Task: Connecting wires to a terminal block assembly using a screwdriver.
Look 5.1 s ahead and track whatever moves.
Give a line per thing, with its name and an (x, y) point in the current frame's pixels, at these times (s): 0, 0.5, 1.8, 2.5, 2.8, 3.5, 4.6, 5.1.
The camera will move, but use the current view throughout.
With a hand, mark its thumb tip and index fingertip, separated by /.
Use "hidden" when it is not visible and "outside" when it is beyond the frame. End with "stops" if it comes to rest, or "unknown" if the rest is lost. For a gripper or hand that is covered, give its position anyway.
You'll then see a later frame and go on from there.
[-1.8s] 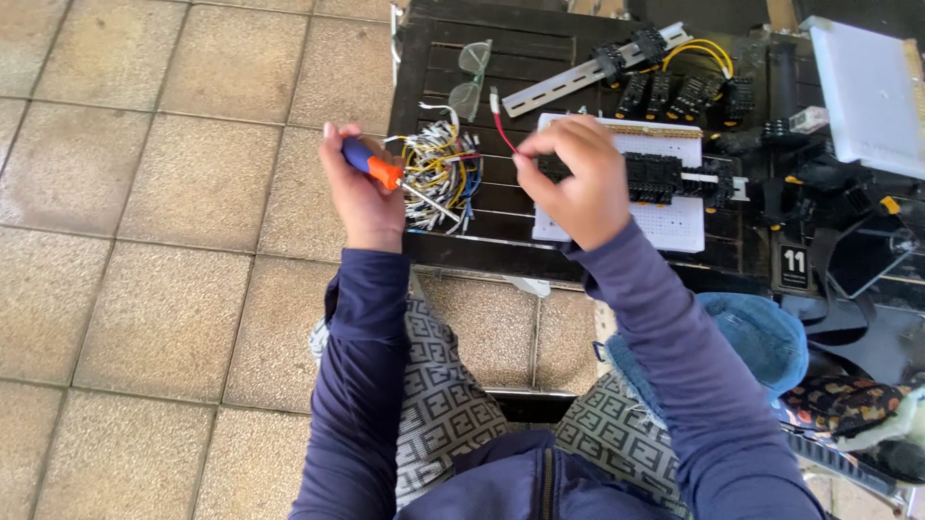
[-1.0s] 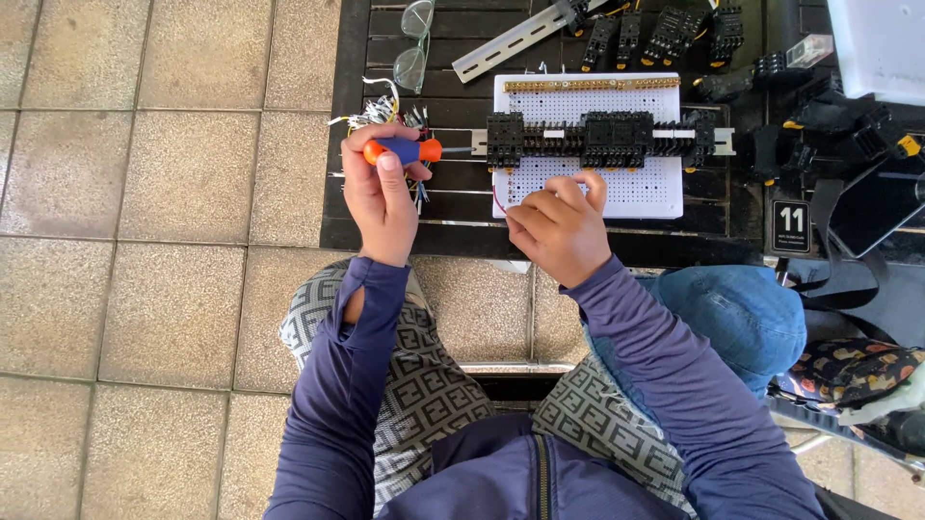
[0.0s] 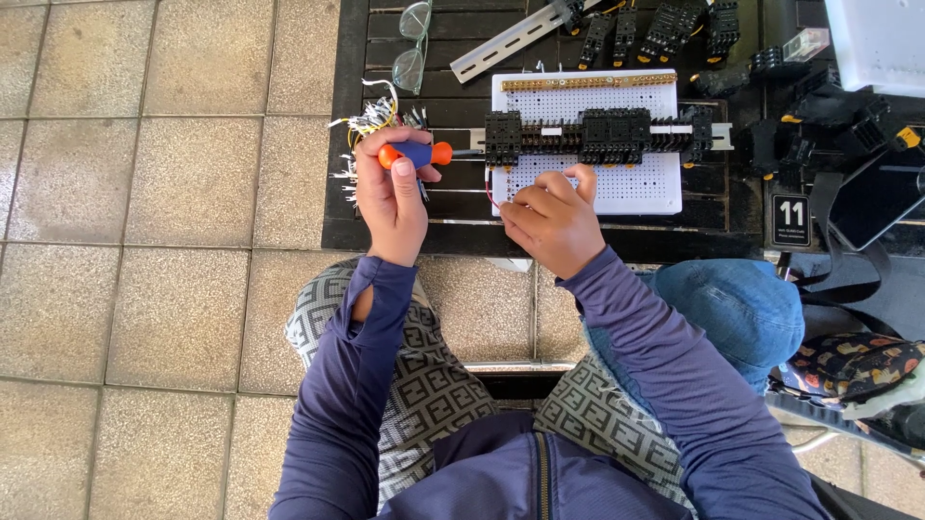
orange and blue screwdriver: (434, 153) (433, 154) (431, 155) (437, 156) (435, 157) (438, 153) (472, 129) (483, 132)
short red wire with white ends: (496, 204) (496, 202) (495, 201) (490, 192) stops
left hand: (397, 162)/(405, 136) (396, 162)/(404, 137) (397, 164)/(402, 137) (403, 165)/(408, 140) (401, 166)/(406, 141) (406, 160)/(411, 129) (459, 110)/(463, 81) (483, 119)/(481, 73)
right hand: (506, 204)/(508, 214) (505, 201)/(510, 212) (505, 201)/(510, 209) (495, 195)/(503, 206) stops

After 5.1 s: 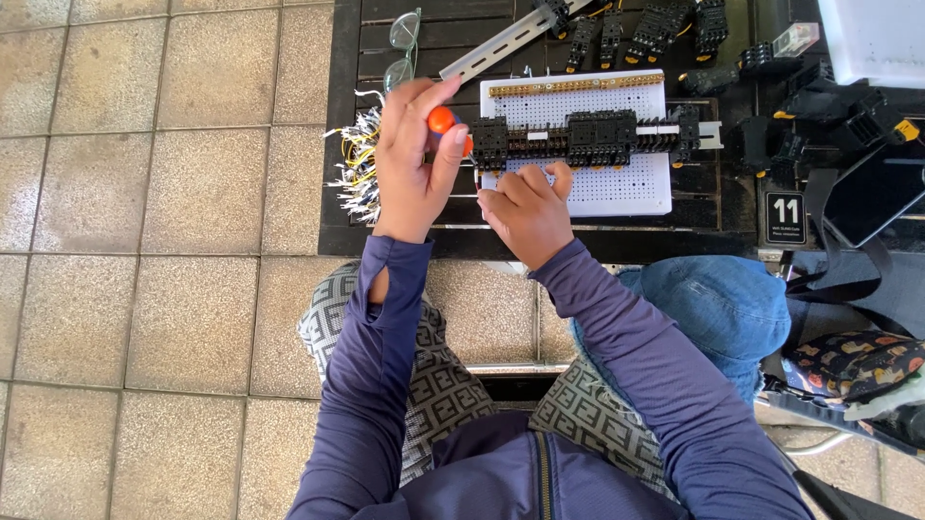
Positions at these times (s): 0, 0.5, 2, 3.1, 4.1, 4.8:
orange and blue screwdriver: (460, 139) (465, 120) (464, 126) (495, 117) stops
short red wire with white ends: (480, 189) (480, 190) (490, 206) (496, 204) stops
left hand: (458, 126)/(456, 81) (487, 117)/(484, 86) (464, 119)/(458, 72) (496, 121)/(492, 76) stops
right hand: (484, 192)/(491, 205) (485, 192)/(490, 200) (506, 199)/(506, 199) (511, 176)/(512, 170) (510, 168)/(508, 165) (510, 166)/(508, 160)

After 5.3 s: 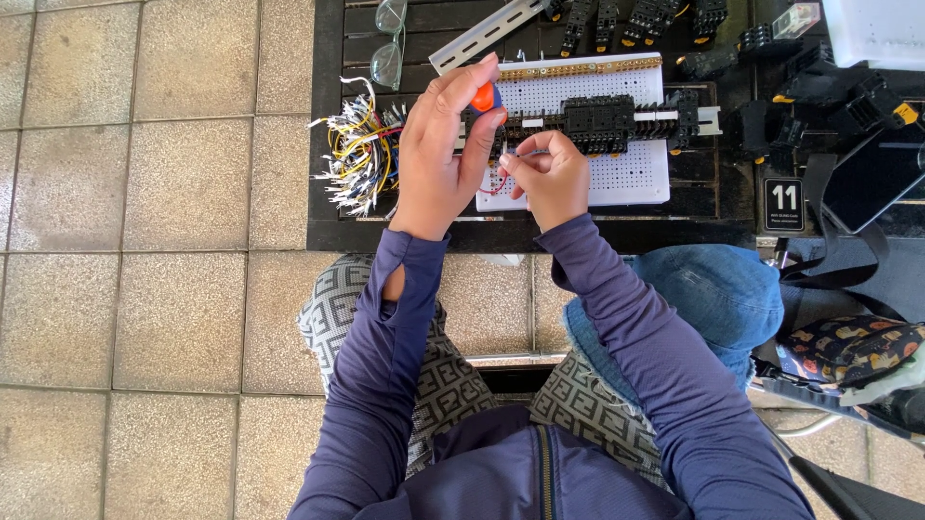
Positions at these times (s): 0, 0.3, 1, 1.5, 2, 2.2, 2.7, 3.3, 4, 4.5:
orange and blue screwdriver: (490, 107) (489, 107) (491, 106) (491, 105) (506, 91) (499, 96) (496, 91) (519, 97) (512, 93) (509, 94)
left hand: (496, 110)/(488, 66) (494, 110)/(490, 66) (497, 110)/(492, 65) (496, 110)/(489, 63) (517, 92)/(525, 47) (494, 93)/(521, 50) (509, 82)/(509, 39) (495, 93)/(534, 38) (496, 87)/(526, 37) (534, 92)/(534, 43)

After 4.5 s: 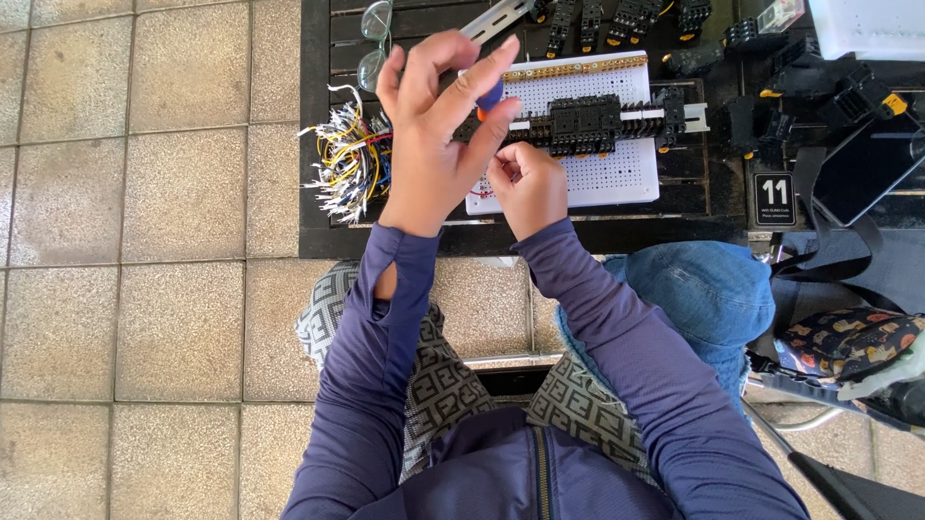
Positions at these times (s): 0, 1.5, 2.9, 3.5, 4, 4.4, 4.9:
orange and blue screwdriver: (490, 98) (487, 91) (218, 61) (156, 90) (242, 78) (302, 69) (355, 81)
short red wire with white ends: (480, 195) (480, 194) (470, 196) (450, 186) stops
short red wire with white ends: hidden hidden hidden (380, 141) (466, 151) (486, 138) (474, 187)
short yellow wire with white ends: hidden hidden hidden hidden (396, 113) (412, 144) (412, 144)
left hand: (514, 96)/(511, 48) (504, 88)/(501, 50) (130, 70)/(46, 44) (54, 103)/outside (164, 59)/(105, 33) (250, 43)/(216, 19) (319, 51)/(270, 17)
right hand: (495, 163)/(498, 169) (493, 160)/(497, 167) (489, 179)/(503, 170) (390, 141)/(393, 139) (469, 144)/(466, 130) (483, 147)/(487, 138) (482, 182)/(485, 202)

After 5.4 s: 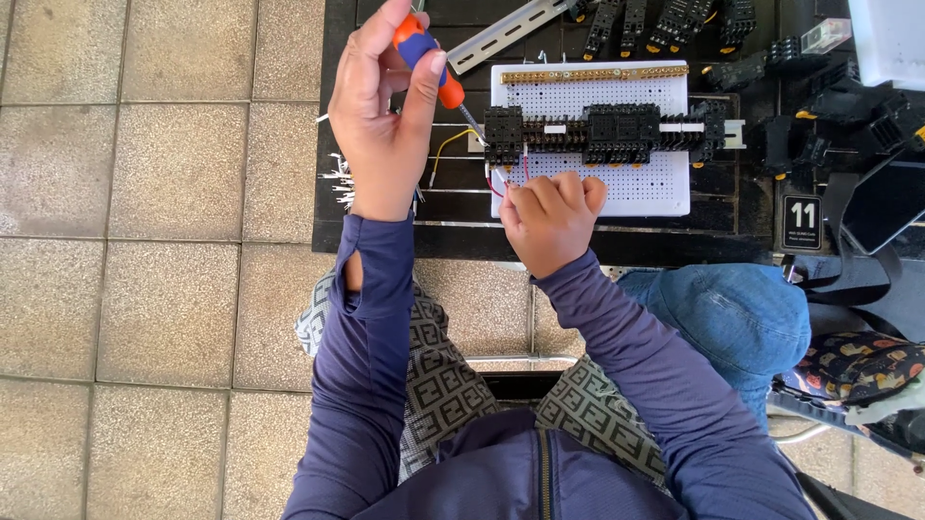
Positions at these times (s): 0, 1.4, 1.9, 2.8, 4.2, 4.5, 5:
orange and blue screwdriver: (442, 81) (453, 85) (463, 89) (487, 117) (505, 105) (508, 112) (500, 103)
short red wire with white ends: (504, 183) (493, 185) (494, 183) (494, 184) (494, 185) (493, 181) (510, 202)
left hand: (435, 57)/(403, 3) (448, 58)/(420, 10) (461, 67)/(437, 12) (505, 104)/(502, 84) (520, 109)/(534, 59) (494, 97)/(530, 57) (520, 113)/(517, 57)
right hand: (516, 183)/(521, 212) (512, 185)/(511, 215) (510, 178)/(510, 207) (508, 178)/(509, 204) (509, 179)/(509, 204) (509, 179)/(511, 201) (534, 204)/(553, 174)

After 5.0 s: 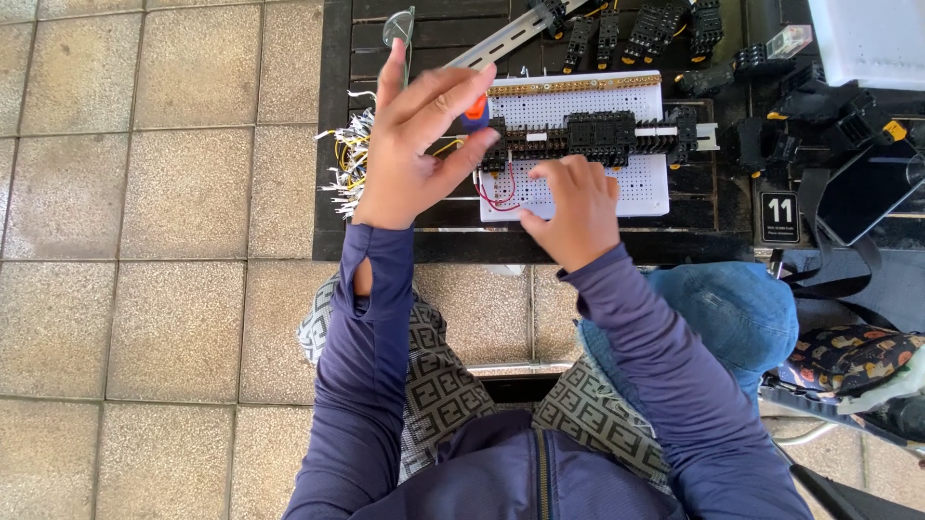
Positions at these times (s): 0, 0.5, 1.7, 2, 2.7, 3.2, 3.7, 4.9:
orange and blue screwdriver: (476, 114) (482, 121) (485, 116) (485, 118) (497, 124) (481, 103) (501, 105) (508, 110)
short red wire with white ends: (499, 209) (501, 214) (498, 194) stops
left hand: (496, 123)/(488, 72) (508, 125)/(505, 96) (505, 111)/(508, 61) (507, 112)/(511, 65) (521, 123)/(521, 69) (502, 104)/(476, 42) (524, 111)/(512, 57) (530, 116)/(522, 62)
right hand: (521, 210)/(537, 181) (523, 218)/(530, 214) (517, 168)/(516, 163) (519, 168)/(515, 163) (515, 161)/(529, 155) stops

